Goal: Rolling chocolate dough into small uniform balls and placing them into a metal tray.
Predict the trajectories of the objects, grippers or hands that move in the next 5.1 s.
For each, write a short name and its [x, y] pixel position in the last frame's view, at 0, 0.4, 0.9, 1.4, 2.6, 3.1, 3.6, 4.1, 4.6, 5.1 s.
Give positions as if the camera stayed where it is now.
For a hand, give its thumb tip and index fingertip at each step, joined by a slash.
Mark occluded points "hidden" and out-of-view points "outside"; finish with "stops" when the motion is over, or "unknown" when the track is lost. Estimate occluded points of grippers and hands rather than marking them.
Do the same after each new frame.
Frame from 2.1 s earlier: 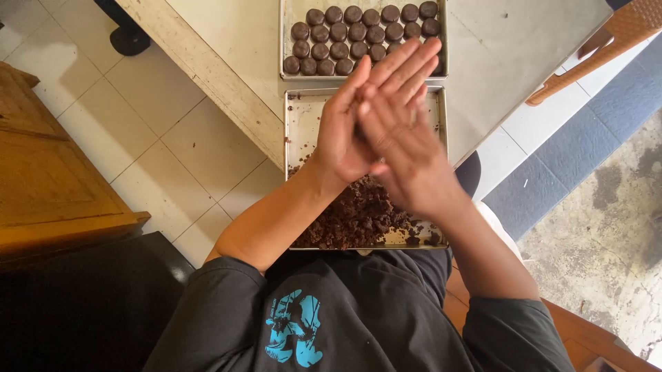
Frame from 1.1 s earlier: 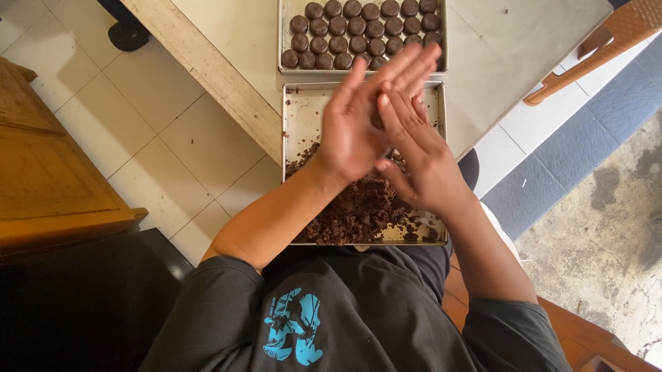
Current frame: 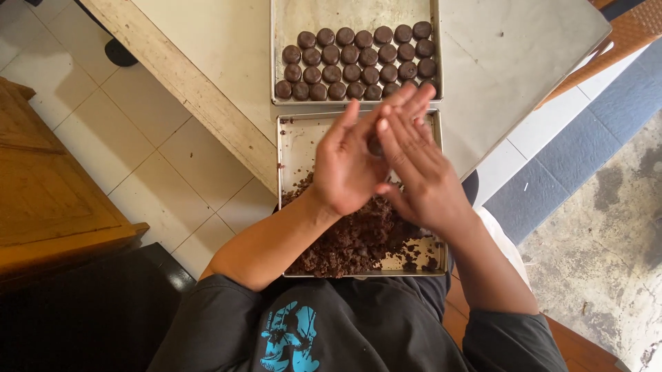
small chocolate dough ball: [375, 145] [382, 144] hidden hidden [377, 142] [369, 155] [362, 167] [365, 167] [372, 157] [361, 162]
left hand: [354, 104]/[409, 85] [359, 105]/[417, 95] [350, 99]/[414, 92] [341, 96]/[404, 86] [349, 101]/[407, 88] [349, 97]/[411, 90] [350, 102]/[415, 95] [346, 100]/[415, 89] [353, 101]/[413, 87] [347, 106]/[409, 80]
right hand: [374, 192]/[381, 127] [383, 197]/[386, 122] [346, 250]/[342, 193] [354, 239]/[351, 186] [376, 189]/[383, 140] [348, 229]/[348, 177] [375, 209]/[379, 155] [381, 167]/[384, 138] [368, 160]/[375, 148] [364, 205]/[362, 151]

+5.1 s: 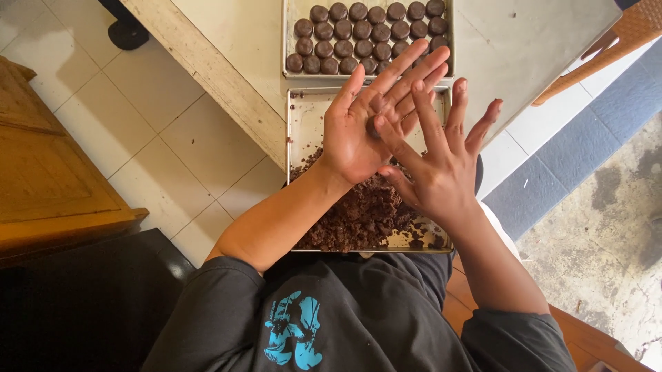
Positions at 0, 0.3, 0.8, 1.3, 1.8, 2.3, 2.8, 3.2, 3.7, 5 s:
small chocolate dough ball: [373, 127] [377, 125] [375, 127] [375, 129] [382, 137] [377, 136] [381, 134] [383, 134] [378, 128] [378, 131]
left hand: [362, 67]/[424, 44] [367, 60]/[431, 44] [355, 58]/[425, 38] [357, 61]/[428, 44] [363, 62]/[434, 46] [366, 65]/[433, 49] [365, 65]/[434, 43] [372, 65]/[435, 43] [366, 60]/[431, 42] [359, 61]/[410, 43]
right hand: [375, 170]/[374, 117] [397, 175]/[382, 113] [387, 180]/[383, 108] [380, 187]/[379, 123] [386, 146]/[384, 117] [379, 179]/[375, 116] [397, 182]/[389, 118] [389, 191]/[391, 132] [382, 189]/[380, 127] [380, 135]/[380, 123]

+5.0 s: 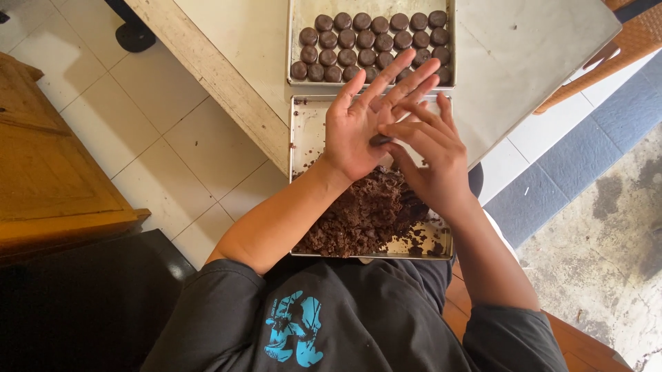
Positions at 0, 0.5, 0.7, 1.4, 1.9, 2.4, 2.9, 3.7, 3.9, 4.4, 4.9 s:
small chocolate dough ball: [381, 139] outside hidden hidden hidden hidden hidden [439, 8] stops
left hand: [363, 72]/[412, 55] [362, 87]/[365, 57] [361, 86]/[363, 58] [331, 72]/[331, 42] [279, 81]/[287, 53] [300, 104]/[309, 85] [286, 103]/[294, 86] [289, 101]/[296, 87] [294, 101]/[302, 89] [297, 100]/[308, 92] [298, 101]/[309, 93]
right hand: [383, 143]/[382, 132] outside unknown

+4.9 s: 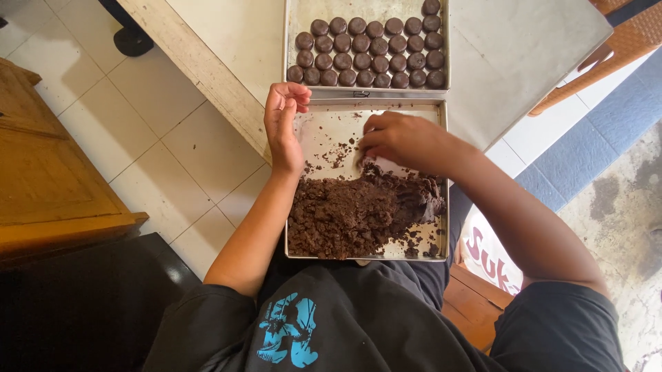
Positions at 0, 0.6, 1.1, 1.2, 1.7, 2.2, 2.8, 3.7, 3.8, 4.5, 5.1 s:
lump of chocolate dough: hidden hidden hidden hidden [382, 141] [400, 137] [392, 152] hidden hidden [401, 141] [390, 135]
left hand: [293, 100]/[304, 92] [294, 100]/[304, 95] [296, 101]/[305, 95] [297, 101]/[305, 95] [342, 100]/[359, 90] [340, 95]/[357, 89] [344, 94]/[363, 91] stops
right hand: [368, 158]/[360, 151] [374, 160]/[373, 159] [387, 166]/[367, 155] [384, 165]/[367, 155] [380, 142]/[371, 140] [395, 111]/[381, 119] [384, 136]/[374, 148] [401, 106]/[411, 157] [399, 105]/[412, 156] [394, 119]/[384, 133] [411, 95]/[422, 144]

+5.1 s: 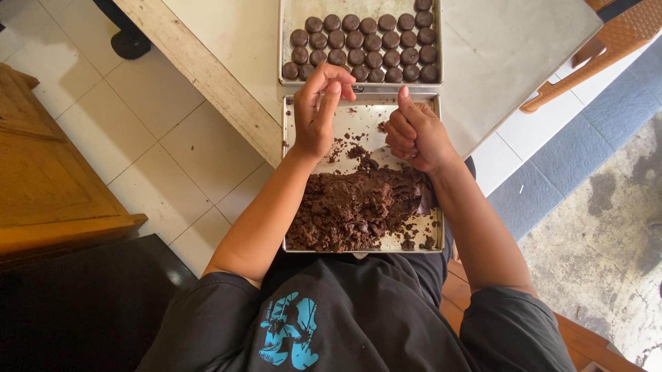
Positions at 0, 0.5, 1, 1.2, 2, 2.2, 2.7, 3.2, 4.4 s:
lump of chocolate dough: [384, 127] [403, 123] [387, 131] [363, 148] [373, 138] [389, 124] [374, 158] [378, 133] [382, 118]
right hand: [404, 87]/[415, 135] [401, 96]/[391, 118] [380, 115]/[378, 133] [363, 157]/[351, 145] [360, 146]/[358, 146] [371, 134]/[368, 134] [370, 167]/[360, 160] [382, 110]/[364, 127] [379, 96]/[363, 108]

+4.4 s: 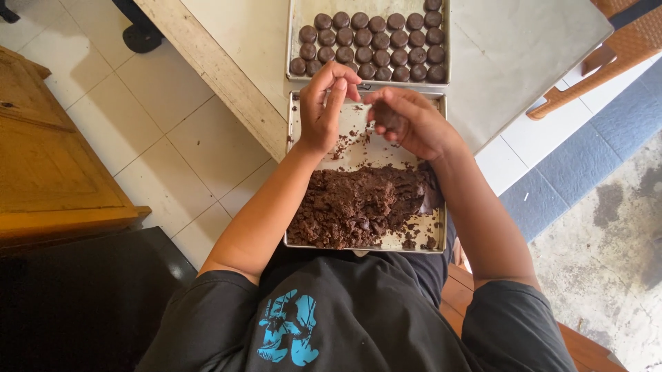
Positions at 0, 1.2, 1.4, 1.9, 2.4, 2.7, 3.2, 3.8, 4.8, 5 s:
lump of chocolate dough: [388, 115] [414, 112] [421, 116] [407, 117] [414, 123] [409, 117] [392, 126] [397, 130] [393, 109] [362, 136]
left hand: [343, 81]/[359, 85] [342, 81]/[360, 86] [343, 80]/[361, 85] [342, 80]/[360, 85] [343, 80]/[361, 86] [343, 80]/[361, 86] [375, 101]/[387, 77] [402, 140]/[404, 122] [344, 75]/[365, 54] [361, 71]/[397, 57]
right hand: [386, 92]/[370, 103] [409, 73]/[405, 109] [418, 70]/[415, 121] [395, 99]/[388, 106] [407, 81]/[412, 129] [405, 80]/[414, 131] [381, 141]/[388, 113] [400, 137]/[398, 122] [396, 114]/[390, 98] [359, 141]/[361, 120]

